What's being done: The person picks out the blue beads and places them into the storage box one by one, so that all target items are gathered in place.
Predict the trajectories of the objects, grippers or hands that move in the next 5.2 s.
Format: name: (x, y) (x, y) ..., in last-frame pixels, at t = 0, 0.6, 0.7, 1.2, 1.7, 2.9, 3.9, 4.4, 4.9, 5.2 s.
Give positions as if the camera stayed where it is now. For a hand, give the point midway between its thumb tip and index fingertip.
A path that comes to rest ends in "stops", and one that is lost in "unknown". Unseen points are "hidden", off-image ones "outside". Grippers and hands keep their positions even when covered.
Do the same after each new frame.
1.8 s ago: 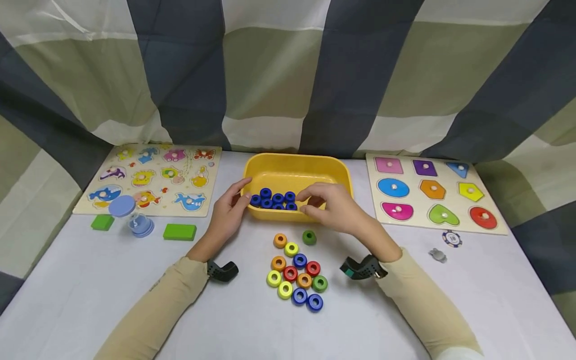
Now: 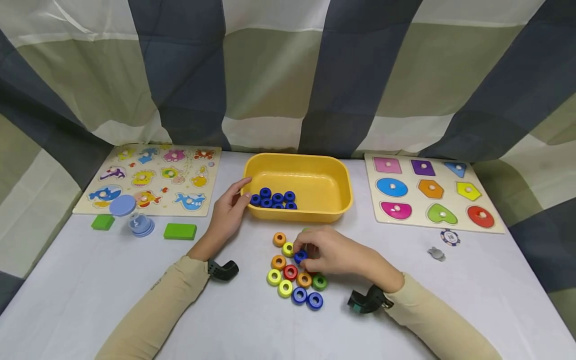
blue ring bead: (300, 257) (307, 185) (304, 184) (303, 195) (301, 200) stops
blue ring bead: (314, 300) (314, 300) (314, 300) (314, 300) (314, 300) (314, 300) (315, 296) (315, 292) (321, 281) (332, 227)
blue ring bead: (299, 295) (299, 295) (299, 295) (299, 295) (299, 295) (299, 295) (299, 295) (299, 291) (304, 282) (304, 282)
right hand: (304, 253) (310, 188) (308, 187) (305, 194) (305, 199) (321, 274) (302, 293) (303, 286) (310, 275) (324, 230)

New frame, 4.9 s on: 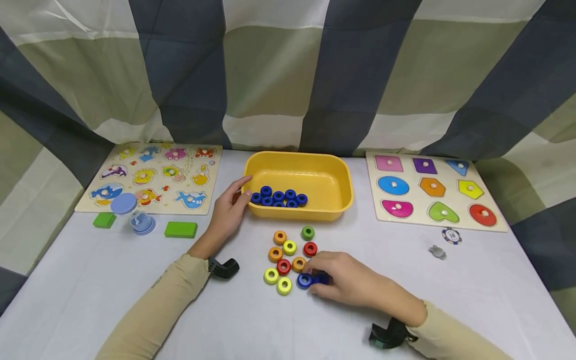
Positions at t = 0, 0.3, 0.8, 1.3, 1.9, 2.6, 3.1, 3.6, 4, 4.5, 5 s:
blue ring bead: (321, 279) (333, 225) (312, 184) (303, 190) stops
blue ring bead: (304, 280) (304, 280) (304, 280) (304, 280) (304, 280) (304, 280) (304, 283) (308, 272) (310, 201) (309, 189) (312, 195)
right hand: (311, 273) (325, 229) (313, 187) (309, 189) (307, 188) (313, 257) (305, 281) (309, 269) (313, 205) (310, 189) (313, 194)

